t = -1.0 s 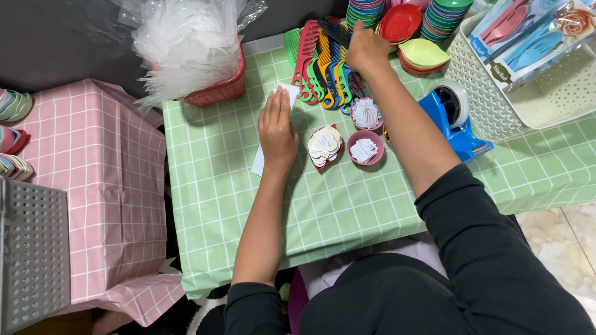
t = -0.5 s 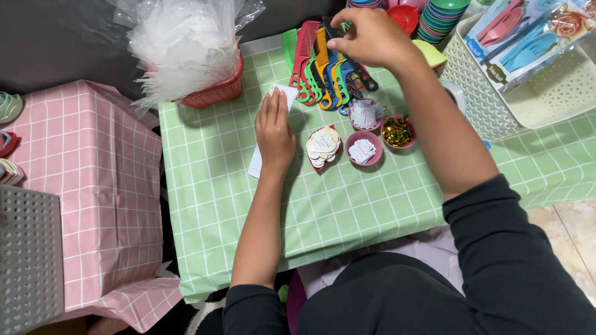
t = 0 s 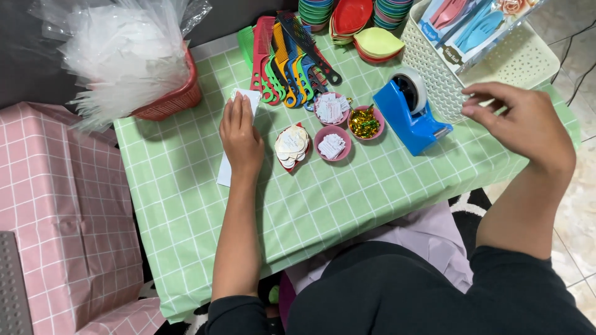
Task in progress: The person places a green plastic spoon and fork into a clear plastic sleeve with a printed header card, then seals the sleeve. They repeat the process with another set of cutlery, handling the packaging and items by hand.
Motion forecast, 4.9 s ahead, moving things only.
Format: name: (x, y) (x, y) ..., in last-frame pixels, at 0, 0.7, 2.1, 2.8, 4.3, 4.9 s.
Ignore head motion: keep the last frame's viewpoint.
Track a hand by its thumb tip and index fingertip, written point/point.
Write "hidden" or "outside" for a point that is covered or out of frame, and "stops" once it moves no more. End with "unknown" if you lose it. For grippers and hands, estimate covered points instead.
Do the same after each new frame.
green cutlery set in clear sleeve with printed card: (238, 138) (238, 139) (227, 136) (239, 143) (224, 129) (228, 128)
left hand: (244, 131)/(245, 98) (246, 132)/(246, 100) (239, 123)/(244, 102) (209, 123)/(221, 106) (208, 111)/(211, 111) (213, 112)/(216, 112)
right hand: (466, 108)/(464, 96) (450, 136)/(447, 141) (248, 98)/(247, 56) (236, 102)/(220, 48) (224, 117)/(222, 122) (223, 113)/(229, 125)

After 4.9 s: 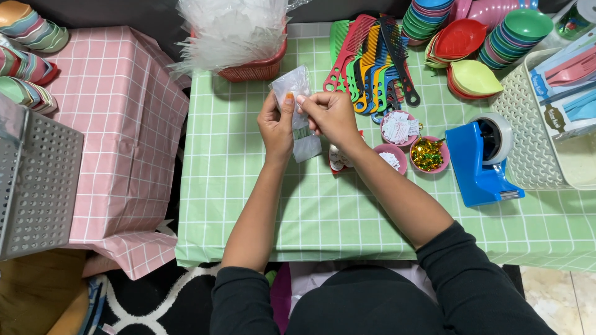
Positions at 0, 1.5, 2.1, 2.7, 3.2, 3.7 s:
green cutlery set in clear sleeve with printed card: (298, 114) (305, 107) (331, 89) (319, 98) (592, 85) outside
left hand: (291, 94)/(294, 95) (323, 119)/(297, 80) (311, 107)/(310, 86) (299, 107)/(308, 100) (296, 104)/(304, 100) (287, 104)/(292, 101)
right hand: (299, 98)/(299, 112) (306, 101)/(307, 85) (359, 58)/(356, 56) (324, 90)/(339, 56) outside/(594, 99) outside

